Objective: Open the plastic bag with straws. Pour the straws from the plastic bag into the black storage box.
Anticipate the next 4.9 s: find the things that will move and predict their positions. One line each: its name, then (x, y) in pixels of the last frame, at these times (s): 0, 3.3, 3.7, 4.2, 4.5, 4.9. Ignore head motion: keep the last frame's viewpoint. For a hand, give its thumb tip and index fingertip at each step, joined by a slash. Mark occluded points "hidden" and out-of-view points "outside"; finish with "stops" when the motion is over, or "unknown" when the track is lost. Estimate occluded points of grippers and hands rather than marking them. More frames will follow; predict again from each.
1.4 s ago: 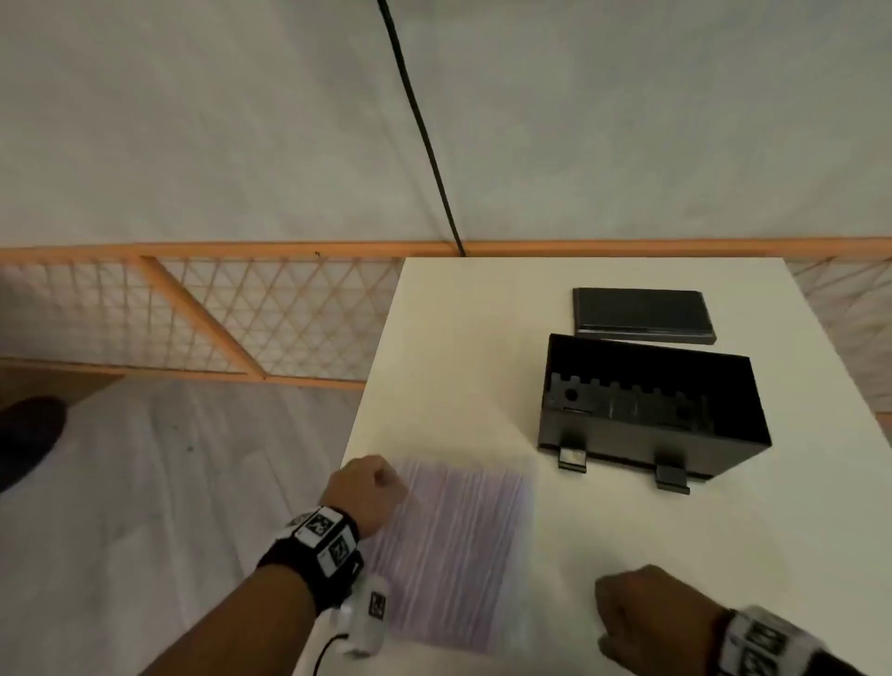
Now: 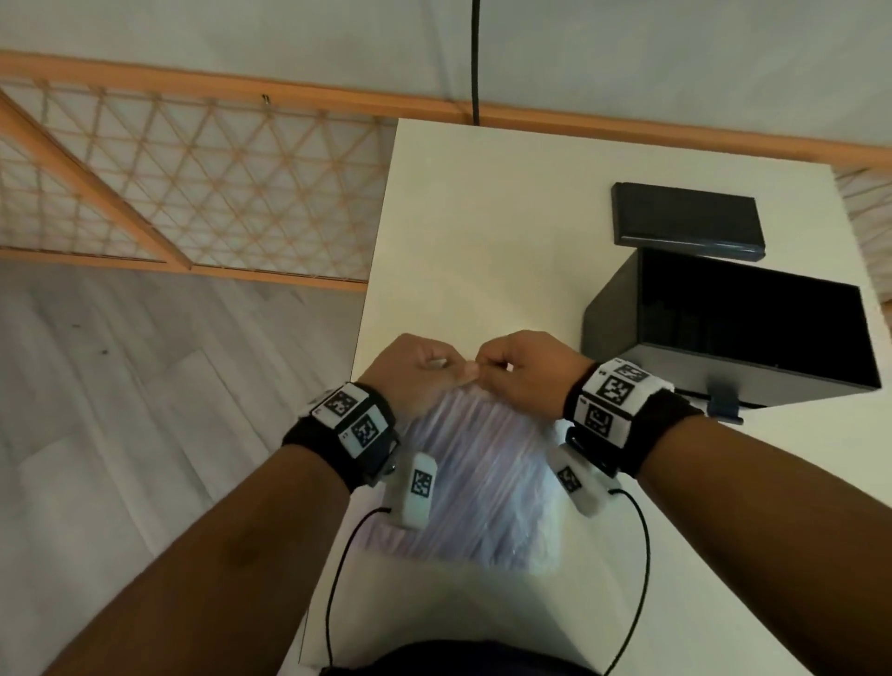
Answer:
clear plastic bag: (471, 481) (852, 152) (796, 146) (780, 195) (761, 223) (758, 234)
bundle of pink and blue striped straws: (467, 481) (844, 175) (784, 156) (753, 206) (731, 233) (725, 249)
left hand: (485, 368)/(476, 385) outside/(855, 222) (813, 254)/(715, 205) (795, 309)/(713, 243) (750, 334)/(696, 265) (743, 326)/(690, 258)
right hand: (474, 374)/(481, 389) (832, 217)/(733, 229) (795, 307)/(781, 187) (762, 322)/(780, 212) (757, 346)/(761, 257) (757, 339)/(775, 258)

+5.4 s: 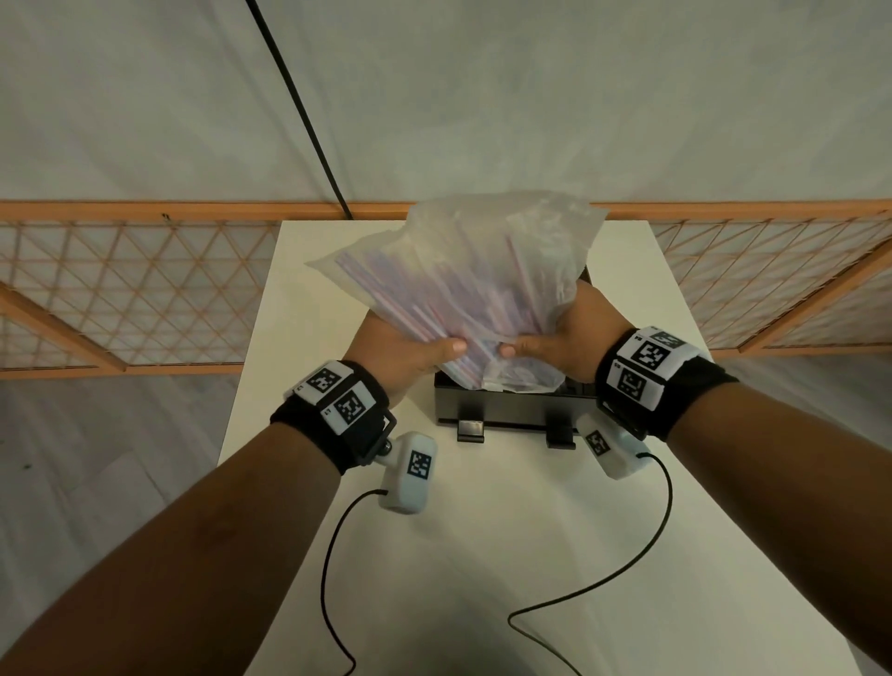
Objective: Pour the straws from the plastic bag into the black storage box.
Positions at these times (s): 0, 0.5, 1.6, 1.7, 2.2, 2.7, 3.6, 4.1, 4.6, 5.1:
clear plastic bag: (474, 286) (461, 286) (467, 275) (466, 271) (454, 241) (450, 229) (443, 235) (432, 228) (453, 197) (445, 182)
bundle of pink and blue striped straws: (457, 309) (441, 328) (463, 326) (463, 324) (458, 326) (459, 330) (462, 333) (461, 337) (487, 344) (487, 344)
left hand: (468, 349)/(460, 311) (408, 259)/(408, 256) (417, 269)/(412, 258) (422, 271)/(413, 261) (362, 252)/(368, 241) (402, 263)/(431, 288) (407, 265)/(421, 271) (388, 269)/(438, 286) (440, 312)/(424, 284) (366, 237)/(419, 259)
right hand: (497, 352)/(509, 282) (501, 299)/(501, 279) (520, 270)/(516, 269) (519, 264)/(514, 263) (525, 229)/(525, 231) (523, 224)/(519, 227) (494, 240)/(484, 247) (473, 230)/(483, 251) (520, 204)/(513, 213) (516, 199)/(507, 212)

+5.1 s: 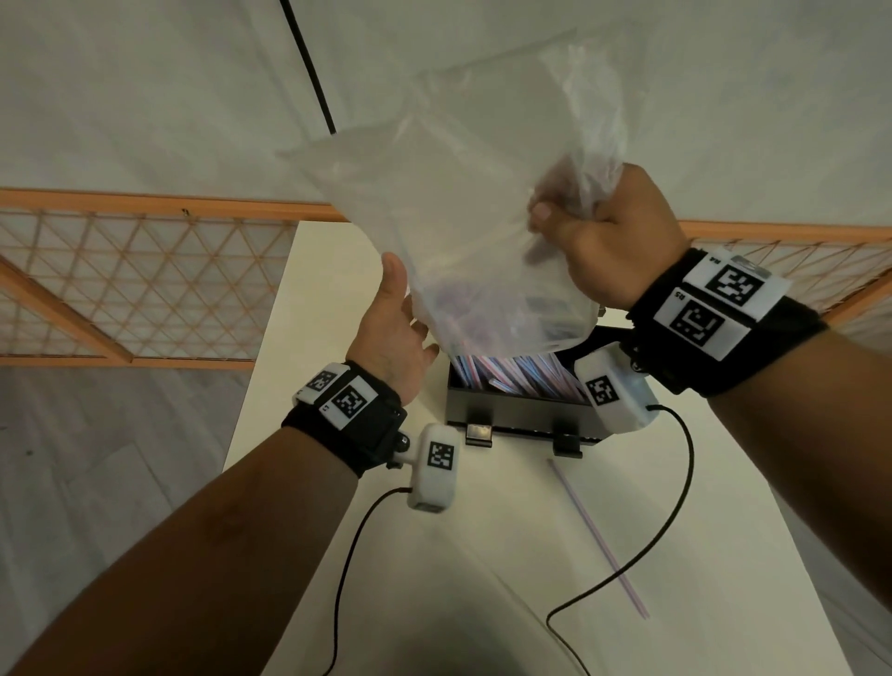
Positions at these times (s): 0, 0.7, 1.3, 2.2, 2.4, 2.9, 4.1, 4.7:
clear plastic bag: (474, 188) (458, 192) (453, 172) (457, 147) (445, 148) (405, 145) (376, 114) (307, 428)
single blue and pink striped straw: hidden hidden hidden hidden hidden hidden (381, 328) (229, 293)
left hand: (394, 238)/(441, 262) (425, 264)/(428, 263) (389, 263)/(457, 273) (357, 248)/(421, 252) (338, 254)/(421, 269) (319, 256)/(390, 259) (401, 378)/(406, 380) (257, 360)/(278, 351)
right hand: (541, 208)/(533, 220) (524, 205)/(520, 218) (524, 193)/(518, 205) (538, 159)/(536, 177) (526, 154)/(524, 172) (491, 146)/(488, 162) (505, 38)/(487, 57) (401, 413)/(399, 417)

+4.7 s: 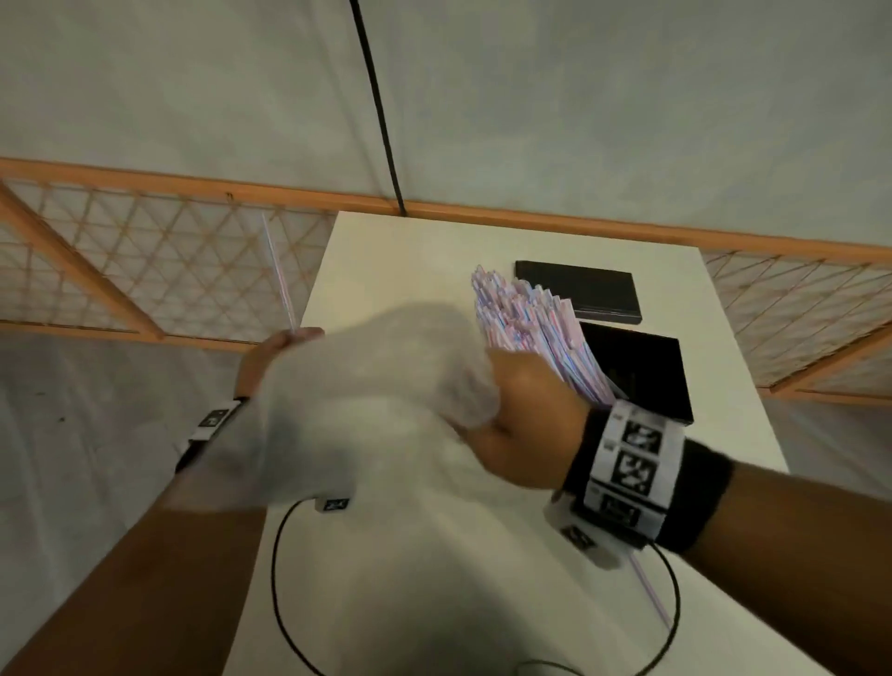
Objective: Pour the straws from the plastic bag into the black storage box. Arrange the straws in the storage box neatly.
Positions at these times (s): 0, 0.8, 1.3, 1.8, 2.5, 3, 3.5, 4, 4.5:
clear plastic bag: (362, 411) (412, 455) stops
bundle of pink and blue striped straws: (532, 329) (532, 329) (532, 329) (532, 329) (525, 318) (541, 331) (524, 350) (520, 382) (519, 375)
black storage box: (613, 374) (613, 374) (613, 374) (613, 374) (613, 374) (606, 382) (592, 395) (599, 430) (600, 430)
single pink striped straw: (641, 574) (641, 574) (643, 524) (726, 491) (789, 369) hidden hidden hidden hidden
single blue and pink striped straw: (280, 276) (374, 189) (543, 214) (536, 292) hidden hidden hidden hidden hidden
left hand: (302, 343)/(321, 336) (392, 246)/(413, 262) (584, 297)/(588, 307) (590, 343)/(582, 368) (589, 352)/(586, 370) (580, 313)/(538, 289) (543, 346)/(465, 346) (535, 394)/(500, 429) (529, 380)/(509, 435)
right hand: (454, 404)/(452, 407) (558, 472)/(585, 468) (607, 510)/(614, 512) (613, 481)/(629, 477) (616, 358)/(626, 359) (569, 399)/(598, 407) (580, 423)/(584, 427) (557, 461)/(565, 467) (553, 453)/(566, 459)

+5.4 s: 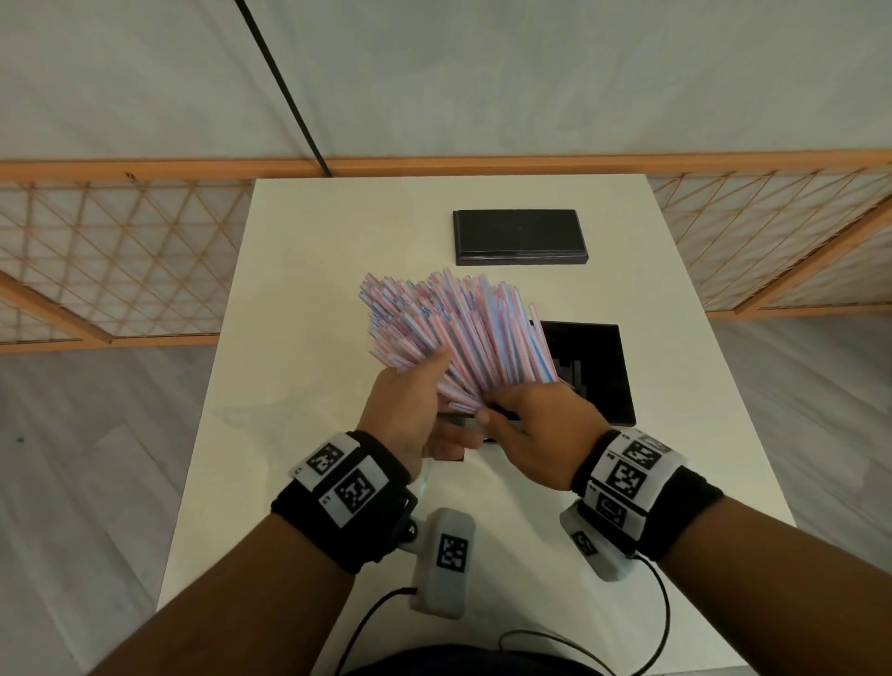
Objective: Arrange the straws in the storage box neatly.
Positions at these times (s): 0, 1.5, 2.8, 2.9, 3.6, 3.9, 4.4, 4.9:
left hand: (447, 345)/(469, 379) (427, 334)/(430, 394) (423, 339)/(425, 393) (427, 338)/(425, 396) (430, 349)/(427, 411) (441, 355)/(451, 401) (435, 346)/(463, 395) (407, 334)/(382, 407)
right hand: (480, 407)/(494, 423) (462, 403)/(466, 413) (501, 400)/(529, 364) (498, 396)/(515, 364) (526, 385)/(547, 346) (514, 397)/(535, 383) (512, 375)/(529, 372) (526, 384)/(528, 402)

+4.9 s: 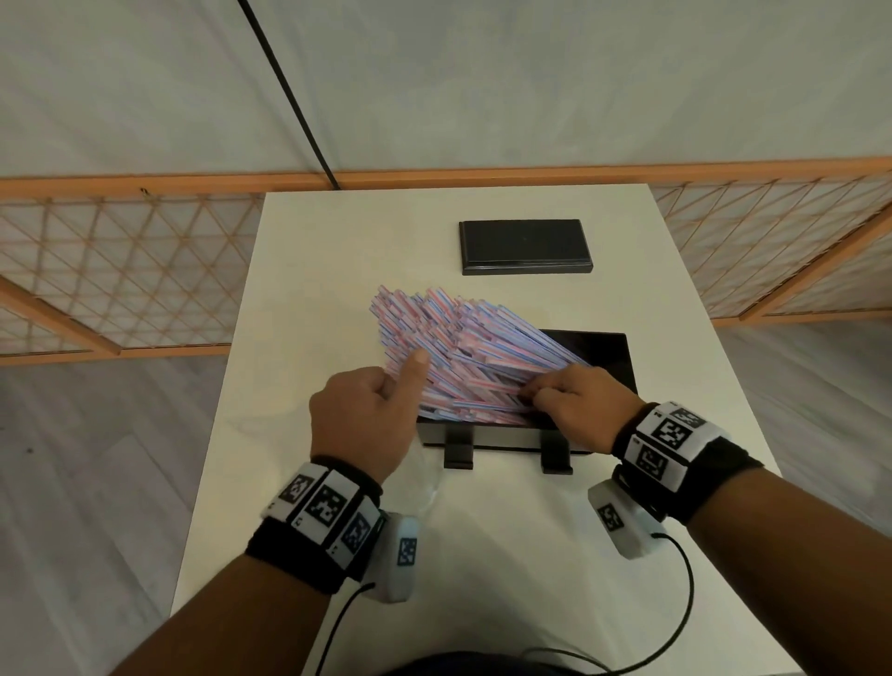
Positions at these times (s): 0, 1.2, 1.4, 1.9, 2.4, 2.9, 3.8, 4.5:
single blue striped straw: hidden hidden hidden (555, 329) (555, 329) (555, 329) (555, 329) (597, 323)
left hand: (421, 343)/(395, 415) (451, 356)/(458, 431) (432, 346)/(407, 401) (411, 337)/(409, 402) (432, 347)/(416, 416) (417, 338)/(434, 395) (418, 338)/(381, 352) (458, 364)/(430, 393)
right hand: (536, 392)/(538, 409) (469, 416)/(496, 414) (488, 408)/(528, 405) (483, 430)/(509, 432) (465, 434)/(485, 425) (464, 424)/(473, 398) (458, 438)/(492, 414) (555, 389)/(589, 366)

